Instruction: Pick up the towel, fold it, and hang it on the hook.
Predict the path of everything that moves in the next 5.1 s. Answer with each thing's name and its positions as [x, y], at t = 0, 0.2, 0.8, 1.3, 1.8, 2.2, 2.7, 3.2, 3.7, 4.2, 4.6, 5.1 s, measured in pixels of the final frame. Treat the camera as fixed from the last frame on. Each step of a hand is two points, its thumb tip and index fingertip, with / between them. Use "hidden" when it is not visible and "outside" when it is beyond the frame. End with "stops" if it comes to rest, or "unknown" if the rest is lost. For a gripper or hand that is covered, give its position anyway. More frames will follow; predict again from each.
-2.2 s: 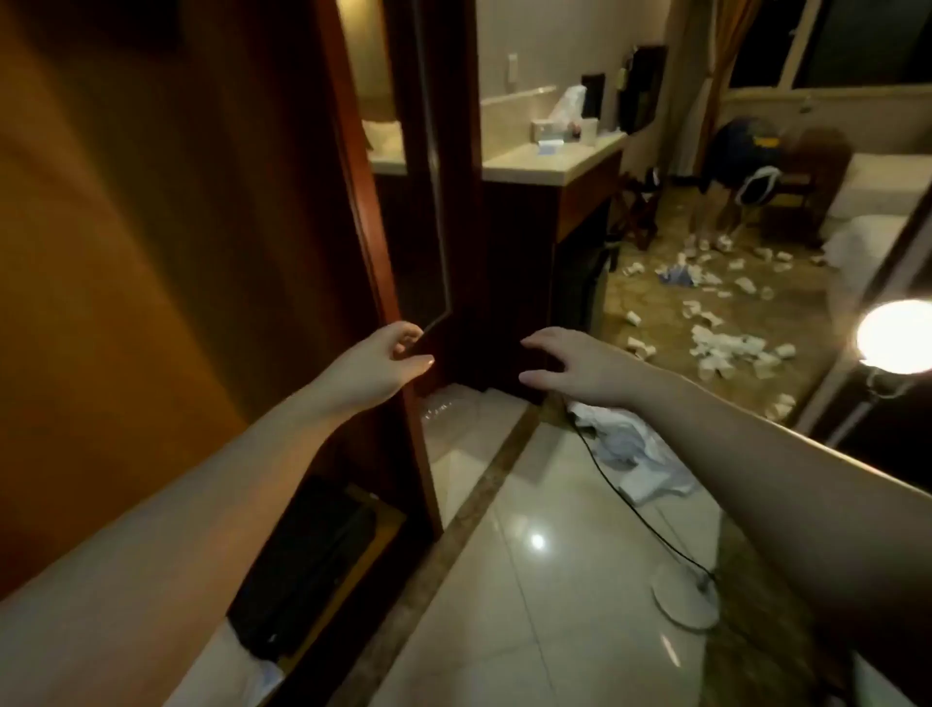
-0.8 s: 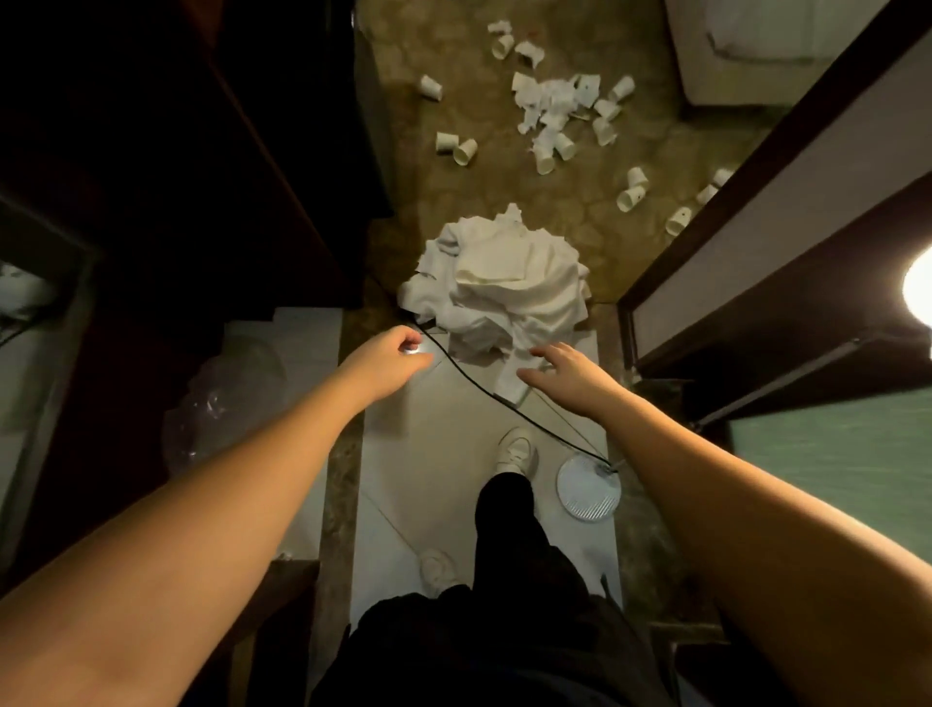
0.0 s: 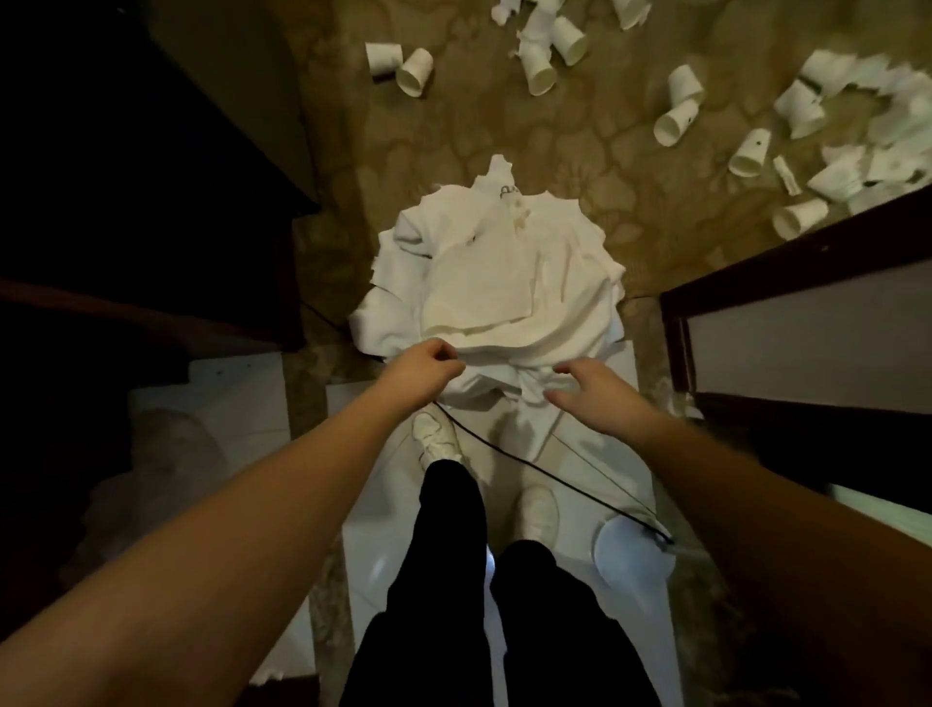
white towel with red flower logo: [481, 280] [481, 280] [476, 271] [509, 271] [494, 420] hidden hidden hidden hidden hidden hidden hidden
left hand: [460, 362]/[456, 361] [451, 331]/[447, 321] [429, 313]/[432, 315] [459, 192]/[512, 131] [348, 271]/[319, 272] unknown
right hand: [541, 389]/[553, 370] [521, 334]/[534, 328] [516, 281]/[524, 291] [474, 187]/[479, 186] unknown

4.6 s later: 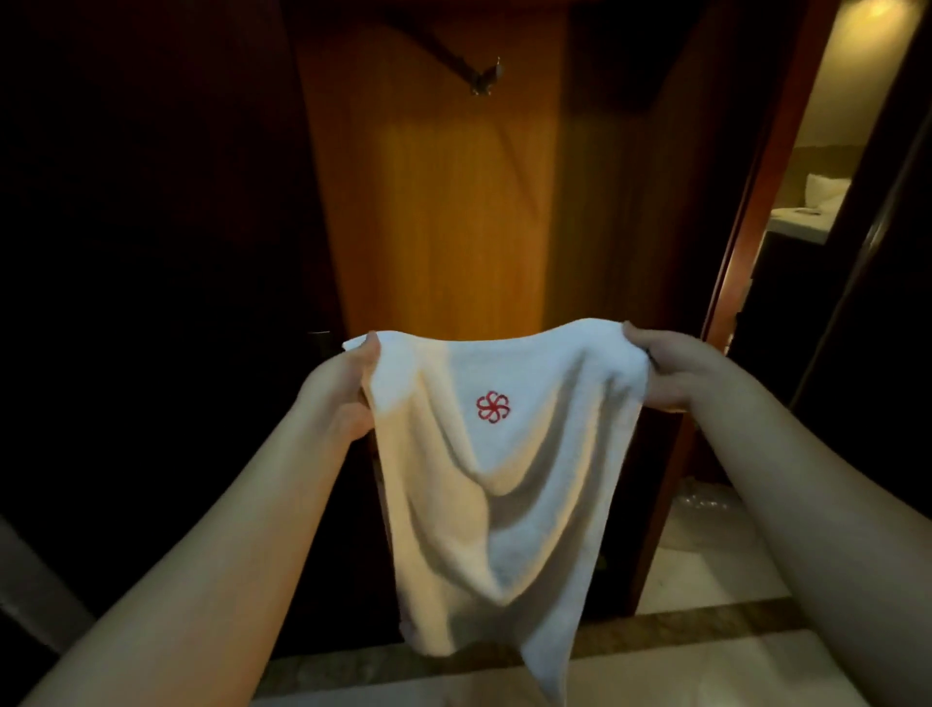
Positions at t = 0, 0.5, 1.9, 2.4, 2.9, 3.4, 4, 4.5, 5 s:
white towel with red flower logo: [498, 488] [525, 534] [563, 448] [549, 442] [552, 444] [541, 449] [551, 449] [513, 496] [512, 508]
left hand: [381, 337]/[398, 352] [484, 352]/[492, 357] [466, 346]/[457, 344] [456, 318]/[456, 318] [471, 277]/[453, 274] [445, 263]/[463, 293] [468, 295]/[495, 313] [467, 326]/[488, 356] [445, 371]/[460, 382]
right hand: [617, 332]/[595, 350] [527, 344]/[517, 341] [605, 287]/[586, 290] [610, 290]/[590, 300] [643, 242]/[610, 254] [676, 248]/[641, 258] [655, 256]/[616, 264] [588, 361]/[555, 372] [573, 373]/[550, 388]

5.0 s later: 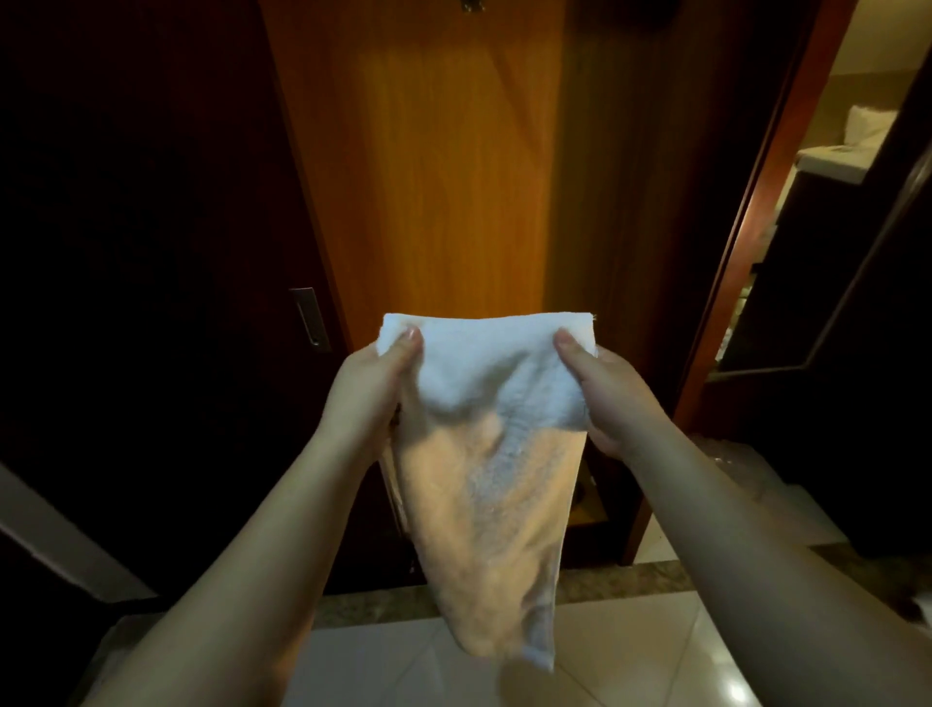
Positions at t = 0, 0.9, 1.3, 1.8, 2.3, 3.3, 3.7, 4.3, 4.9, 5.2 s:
white towel with red flower logo: [488, 474] [493, 523] [514, 474] [538, 434] [481, 436] [516, 425] [528, 439] [534, 460] [549, 318] [554, 274]
left hand: [415, 329]/[433, 341] [457, 368]/[513, 366] [465, 336]/[441, 317] [522, 293]/[530, 297] [455, 245]/[453, 256] [435, 221]/[428, 236] [435, 238]/[411, 248] [428, 270]/[449, 311] [557, 356]/[512, 289] [545, 326]/[503, 274]
right hand: [557, 330]/[534, 346] [491, 384]/[476, 377] [502, 328]/[496, 329] [603, 245]/[524, 280] [552, 370]/[498, 385] [524, 462]/[515, 450] [560, 439]/[525, 442] [549, 375]/[506, 399] [560, 230]/[535, 261] [573, 190]/[548, 226]

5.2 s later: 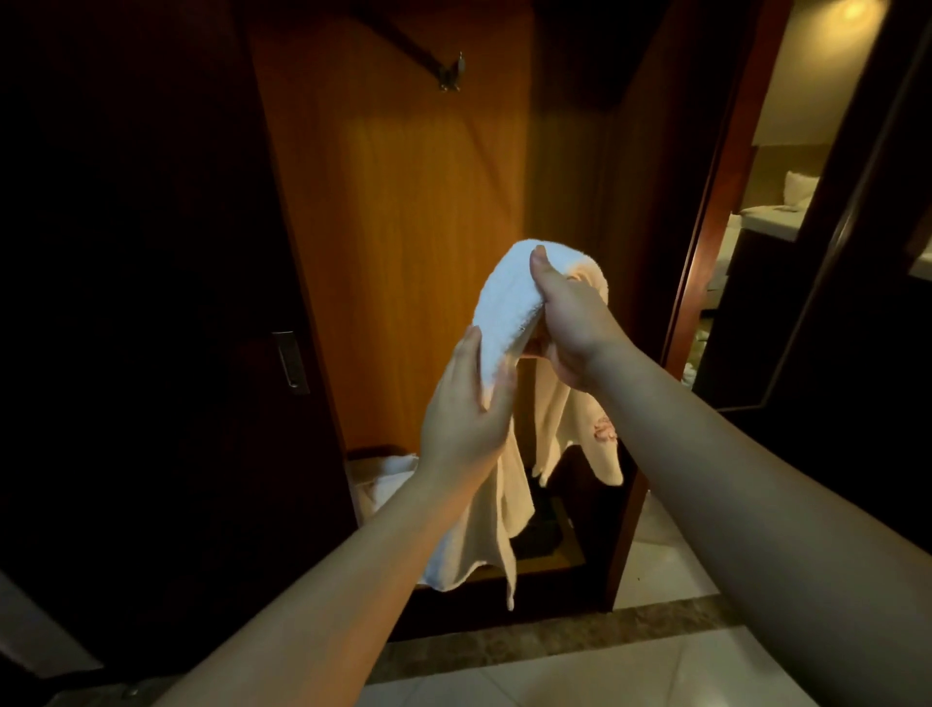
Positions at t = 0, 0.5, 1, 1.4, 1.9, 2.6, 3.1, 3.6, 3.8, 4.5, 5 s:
white towel with red flower logo: [517, 321] [528, 330] [514, 304] [507, 340] [506, 369] [572, 272] [595, 203] [520, 141] [478, 115] [450, 20] [447, 48]
left hand: [510, 367]/[473, 320] [419, 404]/[428, 409] [296, 334]/[290, 321] [305, 389]/[321, 362] [327, 408]/[328, 432] [466, 482]/[448, 451] [580, 254]/[604, 272] [459, 150]/[458, 174] [420, 107]/[433, 141] outside/[419, 33] [403, 24]/[429, 54]
right hand: [531, 250]/[511, 279] [606, 204]/[586, 230] [655, 218]/[639, 244] [642, 261]/[613, 279] [617, 298]/[601, 319] [626, 228]/[605, 257] [607, 169]/[589, 195] [555, 119]/[543, 153] [528, 97]/[524, 129] outside/[497, 22] [491, 19]/[477, 50]

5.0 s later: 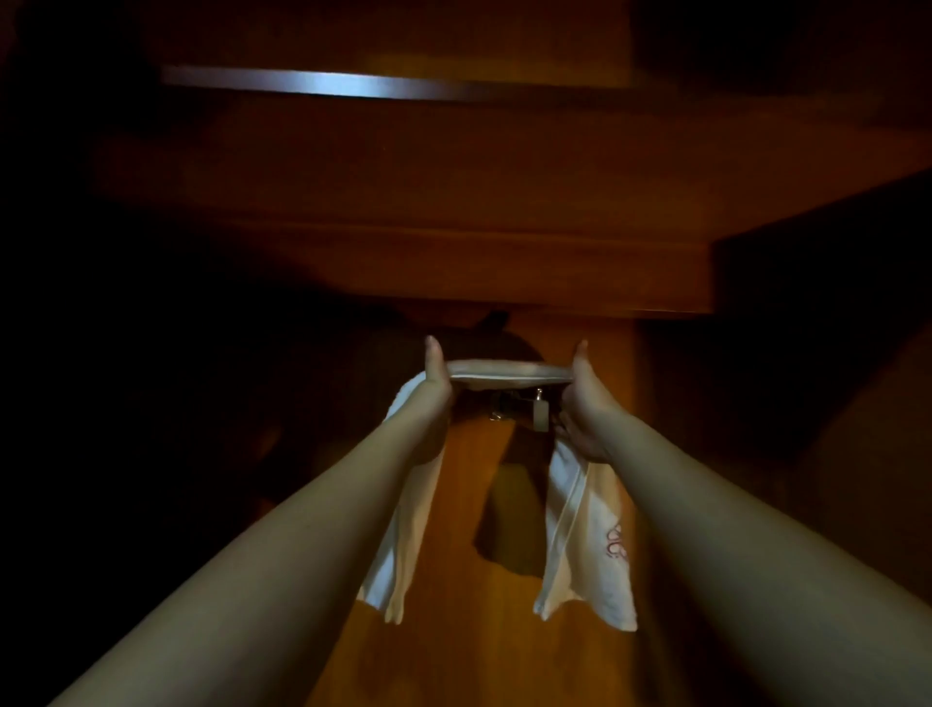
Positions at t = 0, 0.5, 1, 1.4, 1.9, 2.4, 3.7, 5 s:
white towel with red flower logo: [507, 375] [507, 395] [504, 521] [482, 561] [473, 630] stops
left hand: [437, 339]/[475, 376] [453, 376]/[483, 403] [472, 456]/[507, 485] [485, 598]/[485, 599] outside unknown
right hand: [579, 340]/[550, 373] [576, 383]/[540, 407] [550, 439]/[522, 450] [548, 567]/[532, 579] unknown

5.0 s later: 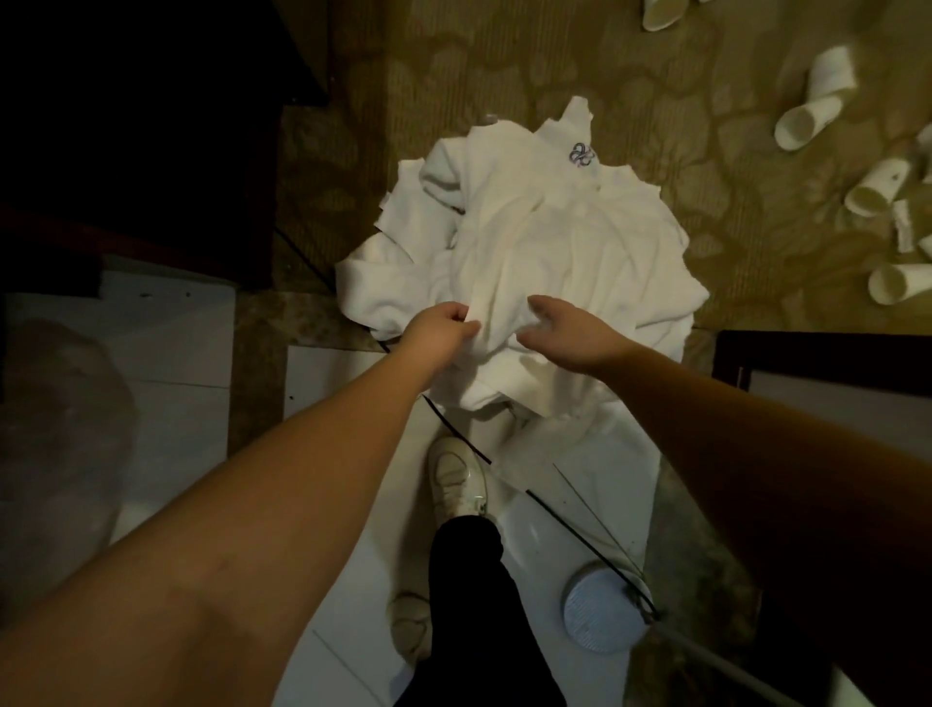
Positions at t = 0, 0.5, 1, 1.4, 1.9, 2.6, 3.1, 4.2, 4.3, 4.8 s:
white towel with small flower logo: [539, 277] [514, 346] [216, 663] hidden hidden hidden hidden hidden hidden hidden
left hand: [475, 322]/[475, 323] [443, 334]/[468, 313] unknown
right hand: [517, 332]/[533, 294] [449, 379]/[426, 278] unknown

